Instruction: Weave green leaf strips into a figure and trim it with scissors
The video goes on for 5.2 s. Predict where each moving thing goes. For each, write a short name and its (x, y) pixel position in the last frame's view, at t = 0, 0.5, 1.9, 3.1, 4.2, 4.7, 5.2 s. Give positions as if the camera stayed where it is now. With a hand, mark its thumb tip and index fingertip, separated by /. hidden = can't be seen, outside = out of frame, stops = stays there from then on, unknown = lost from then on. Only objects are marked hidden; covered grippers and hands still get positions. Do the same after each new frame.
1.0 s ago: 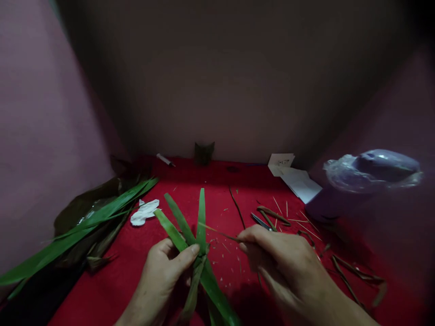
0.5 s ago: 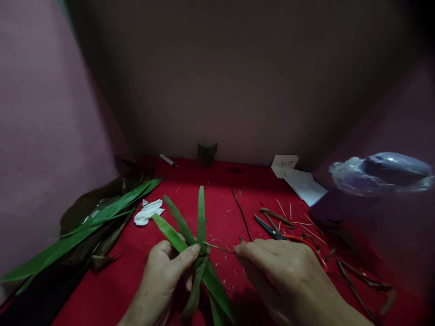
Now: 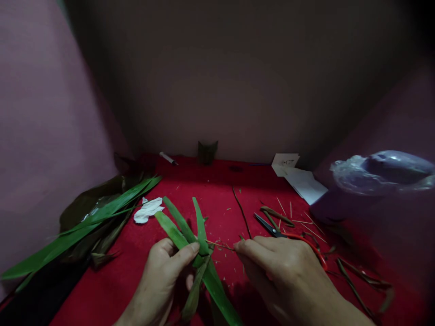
woven green leaf figure: (203, 255) (204, 256) (208, 258) (213, 271) (215, 278) (216, 280) (216, 281)
left hand: (198, 242)/(201, 249) (201, 243)/(200, 257) (201, 244)/(198, 263) (206, 251)/(206, 268) (209, 255)/(210, 280) (211, 256)/(213, 282) (212, 257)/(214, 282)
right hand: (249, 254)/(246, 264) (251, 255)/(244, 260) (249, 256)/(241, 263) (257, 237)/(241, 245) (249, 241)/(238, 250) (250, 239)/(235, 247) (245, 243)/(231, 248)

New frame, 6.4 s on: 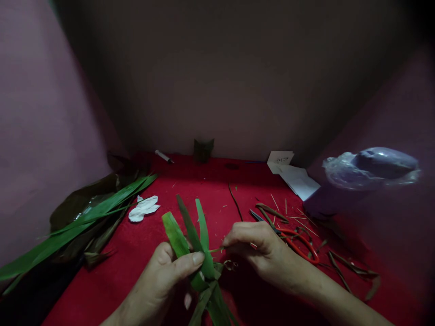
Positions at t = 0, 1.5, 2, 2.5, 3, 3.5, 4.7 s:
woven green leaf figure: (209, 276) (213, 271) (211, 269) (210, 268) (209, 266) (207, 262) (209, 267)
left hand: (205, 255)/(207, 274) (208, 255)/(213, 255) (205, 249)/(210, 254) (206, 249)/(209, 247) (212, 252)/(211, 246) (208, 262)/(210, 265) (208, 250)/(205, 266)
right hand: (234, 245)/(224, 255) (230, 247)/(225, 255) (230, 246)/(223, 254) (230, 247)/(221, 255) (231, 251)/(221, 258) (236, 264)/(233, 270) (236, 248)/(225, 254)

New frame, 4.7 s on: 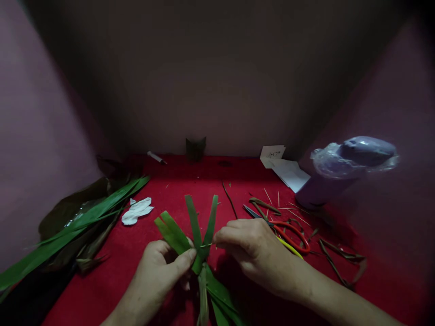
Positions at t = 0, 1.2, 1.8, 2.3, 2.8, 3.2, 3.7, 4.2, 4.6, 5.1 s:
woven green leaf figure: (202, 264) (203, 265) (204, 264) (204, 256) (198, 261) (200, 264) (202, 256) stops
thin wooden stick: (209, 244) (210, 242) (208, 245) (206, 243) (205, 242) (201, 246) (201, 238) (203, 234) stops
left hand: (200, 247)/(198, 264) (199, 248)/(198, 263) (201, 249)/(202, 263) (208, 249)/(206, 244) (198, 244)/(203, 237) (203, 249)/(207, 247) (202, 251)/(200, 234) (191, 240)/(192, 248) (205, 253)/(201, 238) (195, 240)/(197, 237)
right hand: (228, 244)/(217, 250) (222, 237)/(218, 244) (219, 246)/(218, 253) (217, 246)/(213, 254) (219, 242)/(218, 250) (217, 247)/(215, 256) (214, 241)/(214, 248) stops

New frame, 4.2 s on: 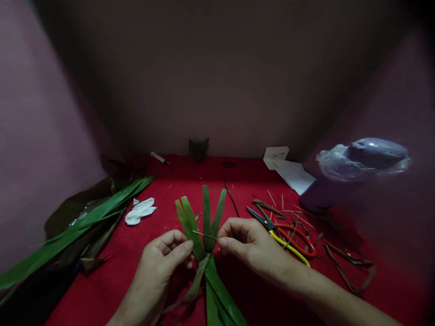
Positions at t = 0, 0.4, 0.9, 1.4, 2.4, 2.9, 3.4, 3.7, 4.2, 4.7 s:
left hand: (194, 241)/(194, 249) (208, 255)/(204, 240) (198, 241)/(200, 238) (197, 239)/(199, 242) (192, 236)/(197, 233) (195, 238)/(196, 228) (194, 236)/(196, 234) (197, 239)/(199, 235) (198, 240)/(200, 233) (202, 244)/(207, 230)
right hand: (220, 241)/(221, 248) (219, 241)/(222, 248) (220, 242)/(223, 248) (221, 244)/(222, 250) (223, 243)/(225, 252) (222, 243)/(225, 253) (226, 248)/(227, 256) (229, 247)/(232, 255) (229, 246)/(234, 255) (233, 233)/(233, 241)

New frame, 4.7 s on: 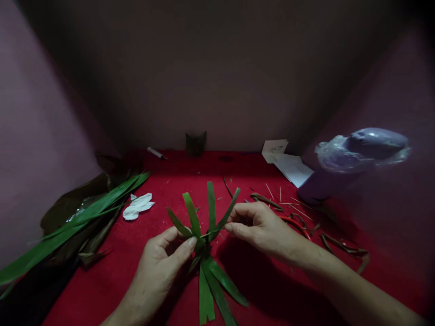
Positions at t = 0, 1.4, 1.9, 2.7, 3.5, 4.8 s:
woven green leaf figure: (204, 252) (211, 262) (207, 261) (204, 255) (207, 256) (205, 259)
thin wooden stick: (207, 235) (216, 247) (211, 249) (208, 239) (210, 240) (211, 246)
left hand: (199, 237)/(204, 223) (209, 252)/(214, 251) (207, 249)/(211, 245) (196, 238)/(192, 245) (197, 238)/(195, 241) (201, 240)/(202, 244)
right hand: (230, 226)/(231, 233) (230, 232)/(228, 238) (227, 245)/(223, 240) (219, 237)/(224, 242) (223, 238)/(229, 246) (219, 245)/(210, 248)

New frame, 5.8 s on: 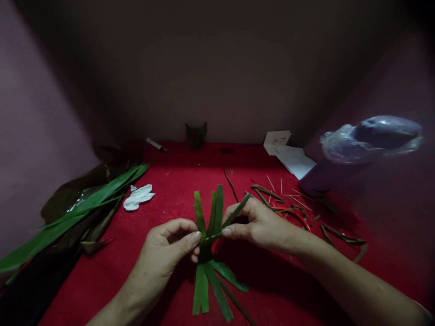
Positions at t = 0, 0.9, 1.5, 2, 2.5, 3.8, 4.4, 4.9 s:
left hand: (203, 232)/(203, 238) (203, 232)/(201, 237) (209, 235)/(208, 239) (209, 239)/(209, 243) (210, 238)/(212, 242) (211, 238)/(209, 244) (209, 235)/(208, 239) (208, 234)/(208, 238)
right hand: (220, 235)/(216, 240) (222, 235)/(217, 240) (224, 234)/(211, 232) (224, 234)/(214, 236) (228, 231)/(217, 237) (227, 231)/(215, 232) (227, 230)/(223, 235) (229, 230)/(222, 236)

